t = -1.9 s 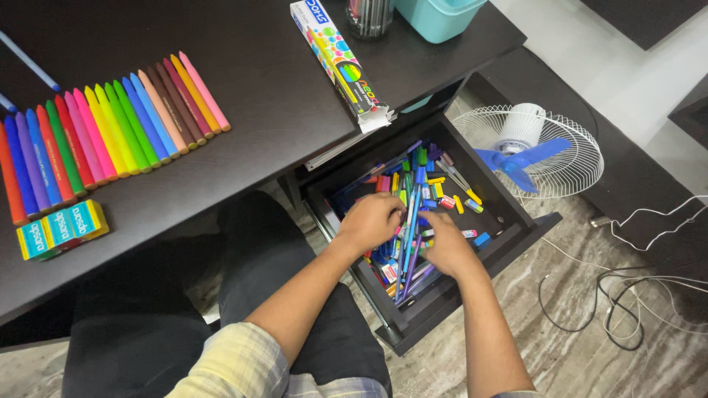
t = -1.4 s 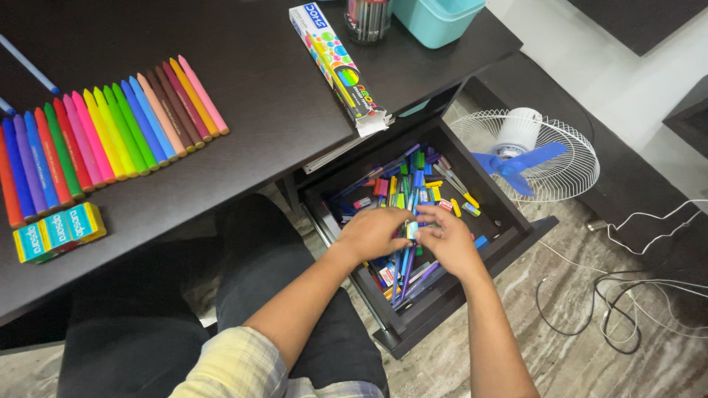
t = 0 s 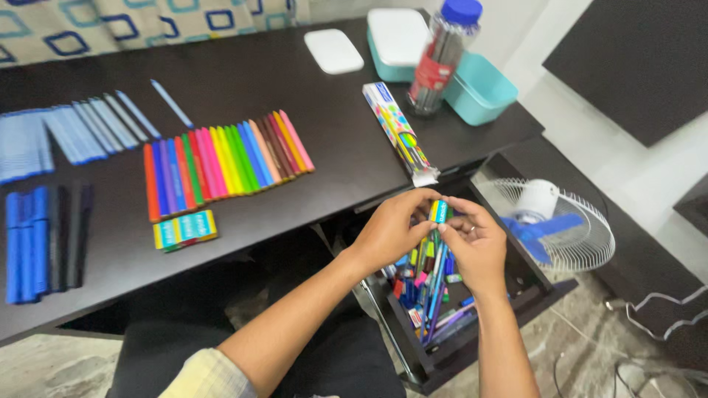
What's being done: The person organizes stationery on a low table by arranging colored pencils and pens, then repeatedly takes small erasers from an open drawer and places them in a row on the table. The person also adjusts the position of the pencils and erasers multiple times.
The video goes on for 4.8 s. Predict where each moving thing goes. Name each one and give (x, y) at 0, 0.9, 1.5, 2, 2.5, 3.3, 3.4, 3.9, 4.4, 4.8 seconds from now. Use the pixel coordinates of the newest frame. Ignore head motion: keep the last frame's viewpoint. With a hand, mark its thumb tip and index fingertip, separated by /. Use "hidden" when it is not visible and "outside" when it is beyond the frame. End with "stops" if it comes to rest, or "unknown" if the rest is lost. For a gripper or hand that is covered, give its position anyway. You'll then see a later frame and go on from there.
teal and yellow Apsara eraser: (439, 211) (284, 180) (242, 211) (236, 213) (232, 211) (234, 221) stops
left hand: (432, 226)/(438, 198) (222, 202)/(222, 187) (136, 213)/(138, 201) (182, 245)/(169, 213) (185, 248)/(177, 218) (186, 241)/(172, 209) (188, 228)/(173, 196) (296, 184)/(292, 168) (449, 232)/(451, 220) (462, 251)/(465, 244)
right hand: (442, 228)/(451, 201) (274, 207)/(264, 162) (222, 237)/(209, 188) (215, 241)/(206, 193) (210, 239)/(199, 199) (227, 230)/(222, 192) (248, 215)/(245, 181) (364, 184)/(368, 158) (465, 212)/(471, 191) (483, 240)/(486, 225)

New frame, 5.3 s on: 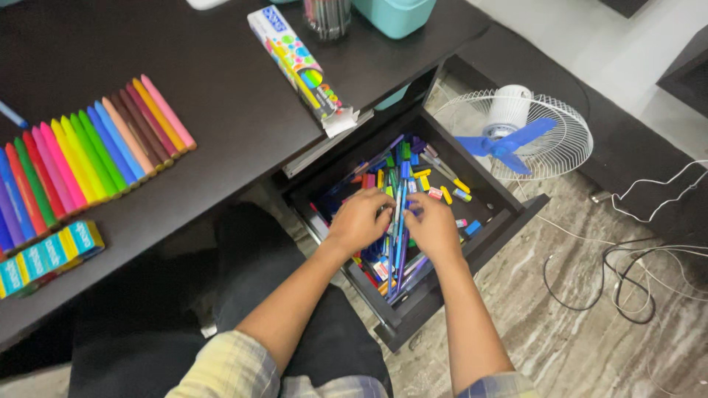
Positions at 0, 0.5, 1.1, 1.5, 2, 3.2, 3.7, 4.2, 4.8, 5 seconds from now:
red and white Nataraj eraser: (435, 192) (435, 192) (431, 198) (428, 201) (418, 170) (135, 157) (135, 194) (122, 202) (116, 207) (116, 217)
left hand: (389, 212)/(391, 207) (385, 212)/(385, 209) (383, 211)/(384, 207) (383, 207)/(386, 200) (409, 194)/(406, 167) outside outside outside outside outside
right hand: (405, 214)/(408, 199) (422, 218)/(421, 192) (418, 221)/(424, 194) (419, 209)/(418, 188) (420, 184)/(428, 160) (79, 205)/(50, 170) (89, 233)/(46, 191) (57, 265)/(20, 198) (51, 266)/(16, 202) (54, 244)/(39, 192)

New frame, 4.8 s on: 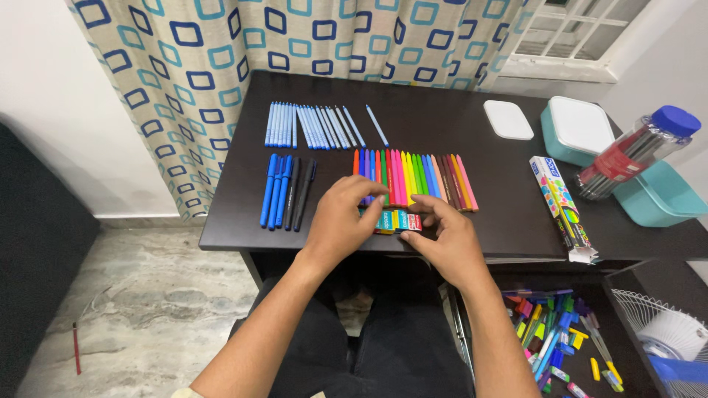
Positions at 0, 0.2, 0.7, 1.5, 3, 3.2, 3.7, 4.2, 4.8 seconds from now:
teal and yellow Apsara eraser: (591, 336) (591, 336) (591, 336) (591, 336) (591, 336) (597, 342) (596, 346) (624, 322) (637, 252)
left hand: (381, 200)/(384, 192) (383, 199)/(387, 189) (467, 191)/(469, 183) (619, 275)/(623, 270) (563, 334)/(565, 331) (563, 332)/(564, 330) (562, 331)/(565, 327) (599, 322)/(607, 312) (617, 263)/(634, 242)
right hand: (405, 237)/(412, 198) (412, 227)/(420, 199) (496, 217)/(503, 195) (638, 294)/(649, 278) (583, 356)/(596, 354) (581, 356)/(597, 332) (589, 354)/(597, 335) (605, 330)/(624, 313) (613, 264)/(635, 239)

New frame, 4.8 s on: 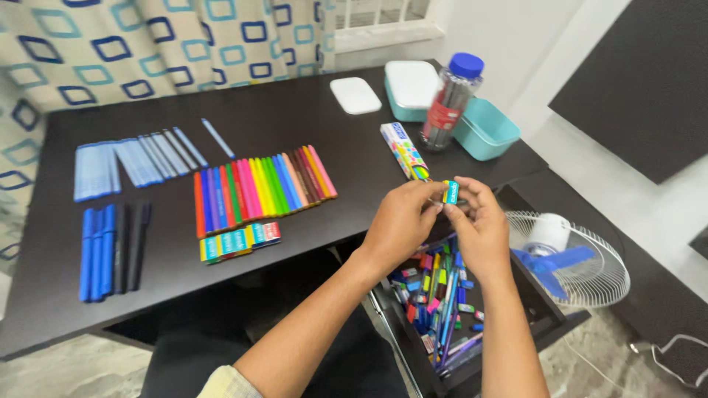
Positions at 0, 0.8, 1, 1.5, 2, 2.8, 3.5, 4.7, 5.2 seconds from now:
teal and yellow Apsara eraser: (450, 192) (272, 202) (270, 206) (282, 221) (284, 223) (283, 225) (282, 224) (285, 230) (285, 230)
left hand: (439, 207)/(445, 185) (223, 205)/(224, 190) (207, 212)/(206, 199) (210, 216)/(207, 204) (229, 227)/(214, 205) (253, 254)/(243, 226) (255, 252)/(239, 213) (379, 205)/(382, 174) (464, 248)/(472, 236)
right hand: (446, 207)/(456, 180) (278, 216)/(277, 187) (278, 220)/(277, 192) (288, 234)/(285, 210) (285, 242)/(283, 211) (277, 243)/(274, 213) (276, 245)/(272, 208) (436, 213)/(441, 197) (491, 254)/(492, 247)

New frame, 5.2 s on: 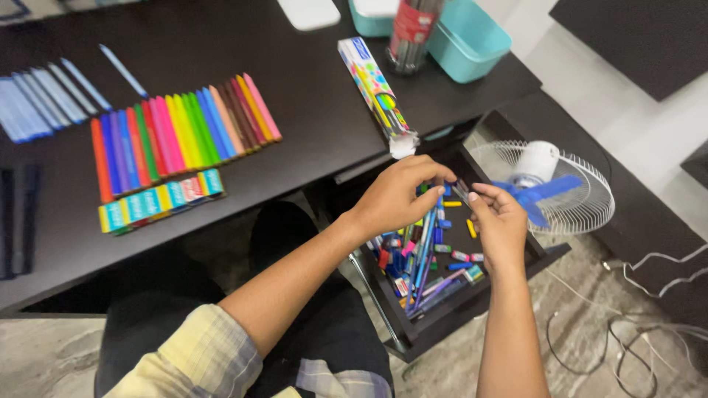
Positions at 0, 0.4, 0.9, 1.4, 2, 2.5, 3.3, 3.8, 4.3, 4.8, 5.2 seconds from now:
blue and white Doms eraser: (442, 248) (442, 248) (442, 248) (449, 241) (441, 236) (448, 209) (313, 148) (243, 160) (233, 167) (233, 172) (234, 175)
left hand: (439, 194)/(449, 178) (439, 214)/(444, 208) (426, 225)/(430, 219) (424, 225)/(427, 220) (423, 228)/(427, 223) (420, 221)/(429, 204) (272, 176)/(271, 153) (71, 170)/(65, 153) (41, 174)/(44, 158) (43, 171)/(51, 156) (43, 171)/(53, 160)
right hand: (472, 196)/(473, 187) (471, 220)/(474, 213) (450, 248)/(453, 217) (448, 246)/(453, 233) (440, 245)/(439, 227) (449, 222)/(451, 204) (309, 166)/(307, 126) (224, 184)/(218, 146) (214, 193)/(205, 158) (208, 202)/(197, 158) (206, 204)/(197, 169)

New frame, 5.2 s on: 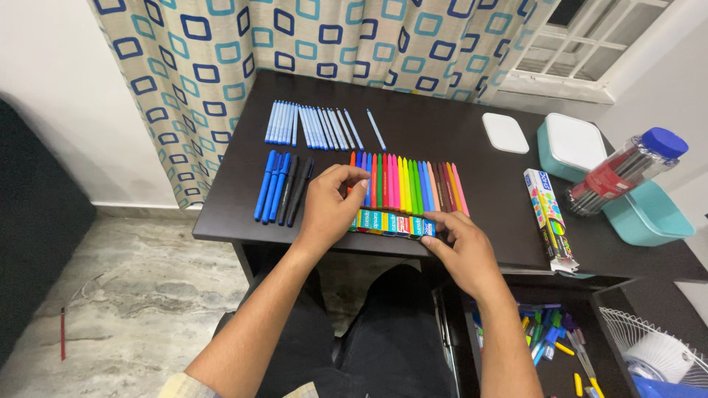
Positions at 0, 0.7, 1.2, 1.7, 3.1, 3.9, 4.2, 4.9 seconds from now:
left hand: (364, 183)/(367, 178) (362, 183)/(365, 178) (437, 179)/(439, 172) (577, 219)/(582, 215) (557, 315)/(556, 312) (546, 305)/(547, 303) stops
right hand: (424, 241)/(426, 216) (455, 227)/(457, 206) (525, 231)/(524, 215) (593, 271)/(591, 255) (585, 354)/(584, 346) (557, 347)/(576, 320) (554, 351)/(563, 334) (575, 362)/(612, 363)

